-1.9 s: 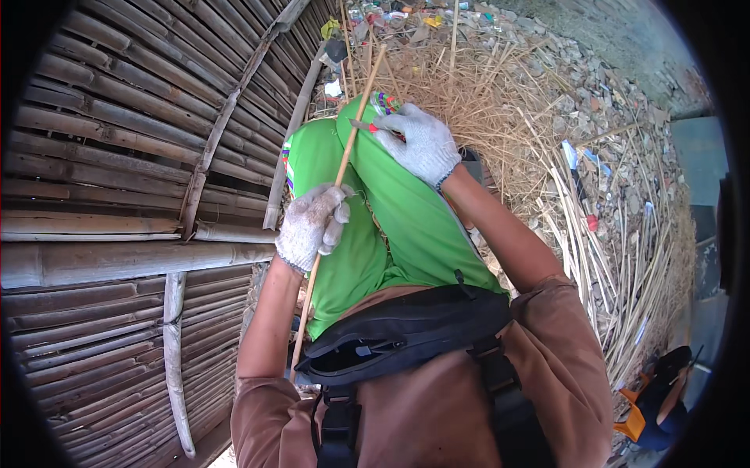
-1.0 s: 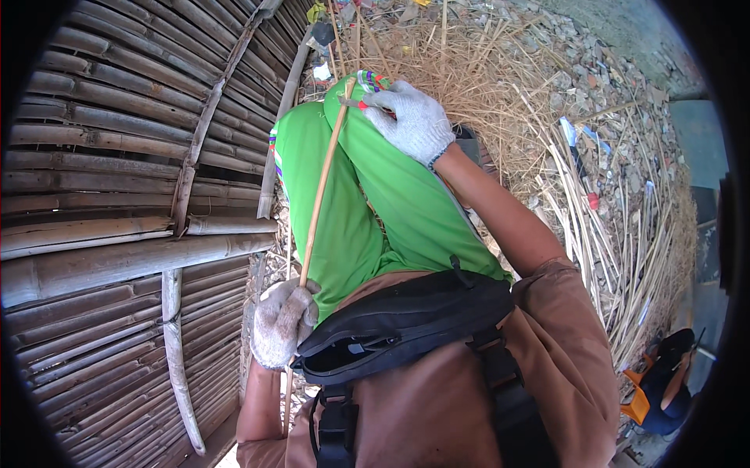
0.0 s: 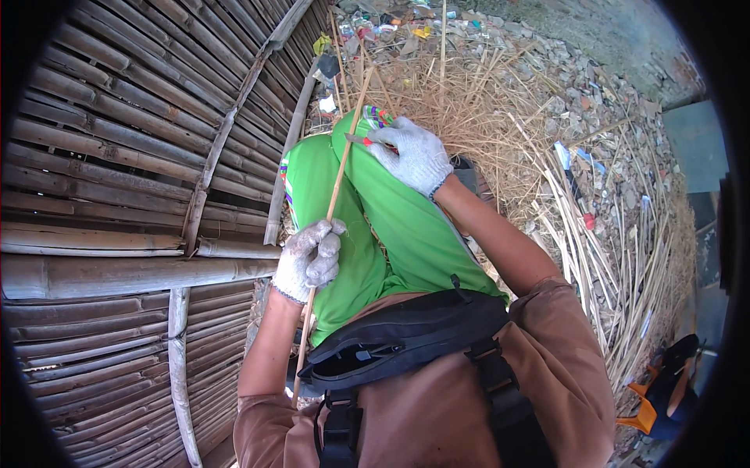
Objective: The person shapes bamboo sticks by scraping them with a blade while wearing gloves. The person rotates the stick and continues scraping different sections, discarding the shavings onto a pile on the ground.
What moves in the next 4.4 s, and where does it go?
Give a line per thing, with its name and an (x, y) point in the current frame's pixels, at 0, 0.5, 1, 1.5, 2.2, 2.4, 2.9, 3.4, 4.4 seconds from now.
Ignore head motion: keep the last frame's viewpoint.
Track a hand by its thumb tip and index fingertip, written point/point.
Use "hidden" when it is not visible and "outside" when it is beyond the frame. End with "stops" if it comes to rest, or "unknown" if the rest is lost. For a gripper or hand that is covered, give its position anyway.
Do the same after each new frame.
thin bamboo stick: (329, 218) (320, 255) (314, 266) (330, 220) (315, 271) (320, 263) (328, 229) (313, 270) (287, 214)
red utility knife: (370, 143) (371, 141) (374, 138) (370, 145) (370, 137) (371, 134) (371, 141) (368, 140) (391, 83)
left hand: (322, 223)/(339, 229) (307, 292)/(323, 298) (306, 309)/(319, 307) (322, 237)/(341, 246) (299, 313)/(319, 321) (308, 287)/(328, 295) (317, 246)/(339, 254) (298, 310)/(318, 318) (286, 237)/(301, 240)
right hand: (376, 148)/(375, 138) (374, 147)/(375, 137) (376, 145)/(378, 136) (373, 151)/(374, 141) (374, 143)/(374, 135) (376, 141)/(375, 132) (373, 147)/(374, 139) (371, 145)/(373, 136) (372, 95)/(390, 84)

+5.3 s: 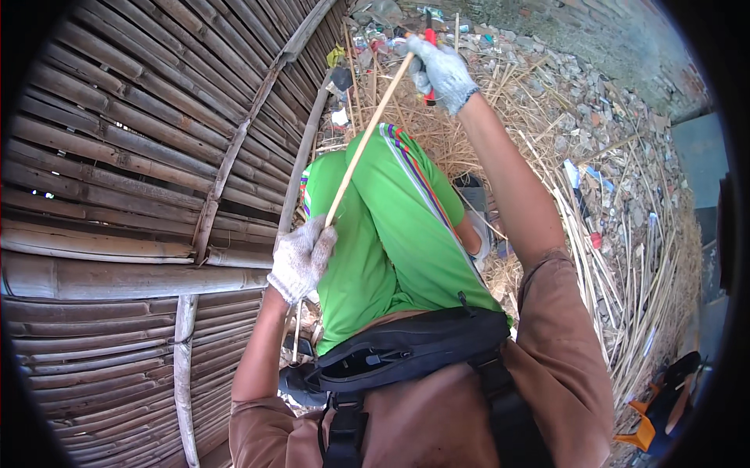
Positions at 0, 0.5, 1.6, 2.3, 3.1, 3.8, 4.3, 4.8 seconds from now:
thin bamboo stick: (333, 211) outside (412, 131) (369, 175) (371, 183) (369, 185) (368, 187) (362, 188)
red utility knife: (430, 49) hidden (442, 101) (438, 119) (406, 164) (405, 166) (405, 164) (406, 141)
left hand: (329, 230)/(329, 220) (320, 129)/(324, 114) (375, 195)/(392, 191) (347, 234)/(362, 234) (348, 234)/(368, 236) (354, 234)/(368, 237) (352, 239)/(363, 241) (343, 238)/(359, 243)
right hand: (410, 40)/(406, 55) outside (420, 93)/(414, 118) (426, 115)/(438, 123) (396, 171)/(411, 165) (393, 172)/(409, 169) (394, 168)/(412, 169) (395, 149)/(414, 153)

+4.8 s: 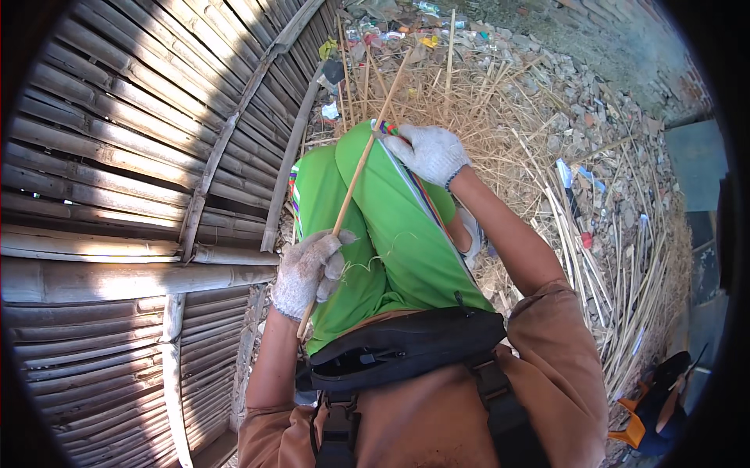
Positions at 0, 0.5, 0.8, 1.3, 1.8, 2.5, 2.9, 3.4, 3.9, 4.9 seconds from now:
thin bamboo stick: (353, 185) (352, 182) (354, 175) (354, 171) (352, 173) (357, 177) (356, 176) (353, 175) (353, 164) (336, 109)
red utility knife: (398, 137) (410, 132) (401, 130) (391, 133) (390, 142) (395, 132) (388, 140) (382, 156) (381, 153) (457, 118)
left hand: (333, 236)/(350, 241) (336, 231)/(350, 234) (335, 224)/(353, 229) (324, 221)/(352, 220) (321, 220)/(351, 216) (340, 222)/(355, 226) (339, 224)/(352, 228) (336, 212)/(356, 217) (335, 194)/(361, 193) (342, 133)/(357, 130)
right hand: (387, 145)/(407, 149) (393, 135)/(409, 137) (387, 123)/(396, 134) (380, 138)/(395, 136) (379, 142)/(395, 142) (383, 135)/(399, 134) (379, 140)/(395, 137) (377, 149)/(391, 147) (377, 142)/(390, 142) (426, 98)/(432, 107)

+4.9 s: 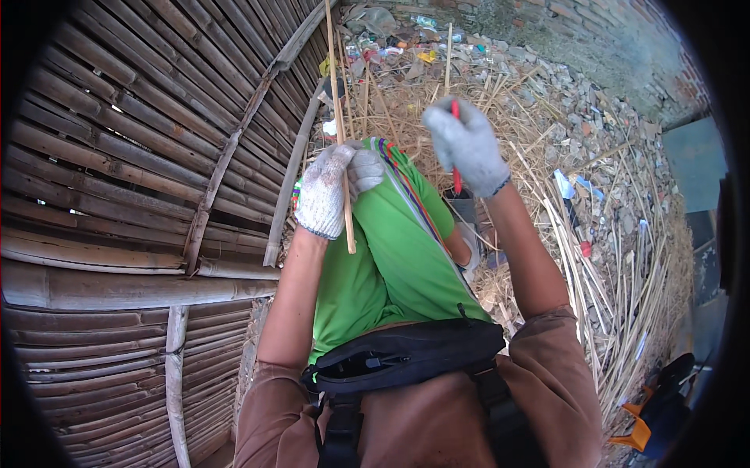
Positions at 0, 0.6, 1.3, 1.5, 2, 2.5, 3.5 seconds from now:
thin bamboo stick: (340, 126) (366, 182) (371, 187) (369, 189) (365, 190) (364, 194) hidden
red utility knife: (456, 135) (428, 144) (412, 157) (407, 161) (400, 174) stops
left hand: (346, 150)/(360, 147) (350, 233)/(364, 228) (358, 234)/(366, 225) stops
right hand: (426, 115)/(432, 124) (423, 138)/(425, 135) (442, 118)/(446, 112) (398, 163)/(406, 152) (385, 175)/(392, 168) (381, 170)/(390, 168) (372, 172)/(390, 173)

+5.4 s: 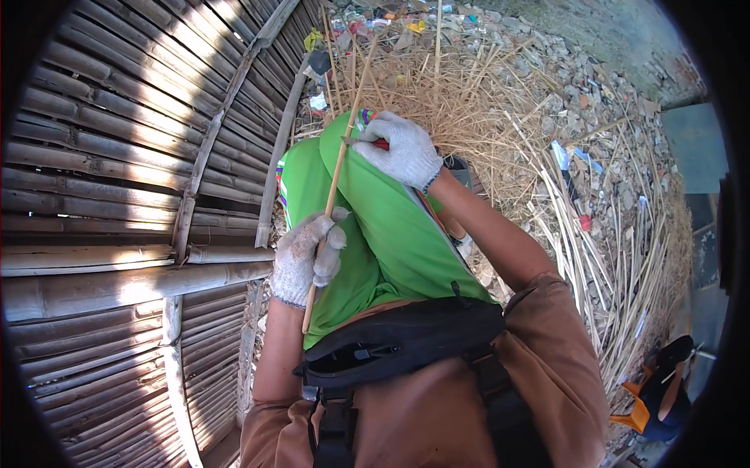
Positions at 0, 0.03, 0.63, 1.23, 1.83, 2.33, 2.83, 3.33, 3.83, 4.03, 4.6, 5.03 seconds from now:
left hand: (321, 218)/(340, 215) (322, 218)/(341, 214) (323, 215)/(343, 213) (335, 208)/(344, 210) (324, 215)/(344, 215) (328, 209)/(346, 211) (332, 211)/(342, 206) (328, 210)/(345, 210) (333, 200)/(348, 199) (333, 207)/(347, 208) (333, 214)/(349, 217) (327, 212)/(348, 213)
right hand: (360, 149)/(372, 145) (360, 149)/(372, 146) (358, 153)/(368, 148) (355, 154)/(366, 150) (354, 152)/(366, 146) (349, 153)/(367, 149) (353, 155)/(364, 147) (355, 155)/(366, 148) (351, 157)/(364, 151) (352, 152)/(363, 146) (346, 150)/(367, 149) (344, 149)/(364, 147)

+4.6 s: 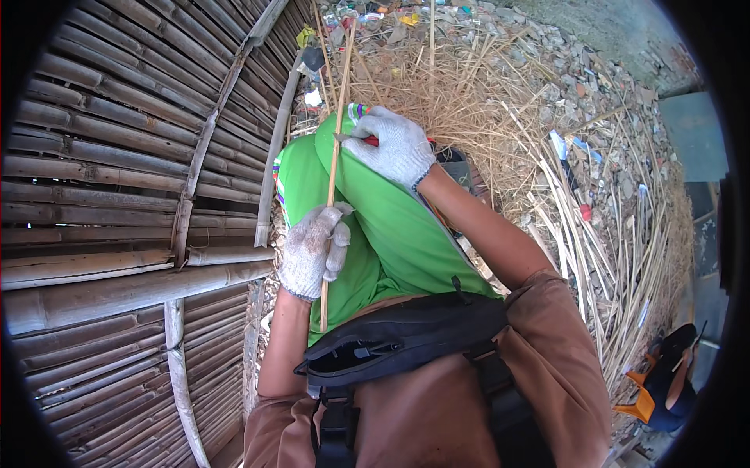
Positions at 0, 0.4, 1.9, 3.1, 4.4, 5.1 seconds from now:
thin bamboo stick: (333, 173) (332, 171) (327, 162) (314, 218) (277, 280) (334, 184)
red utility knife: (370, 140) (369, 141) (376, 130) (368, 136) (410, 95) (379, 138)
left hand: (333, 210)/(348, 213) (326, 208)/(347, 209) (322, 187)/(336, 181) (292, 309)/(303, 300) (286, 415)/(284, 408) (327, 230)/(336, 223)
right hand: (344, 146)/(365, 144) (341, 145)/(362, 142) (367, 132)/(371, 117) (353, 140)/(359, 135) (392, 96)/(397, 88) (366, 144)/(364, 131)

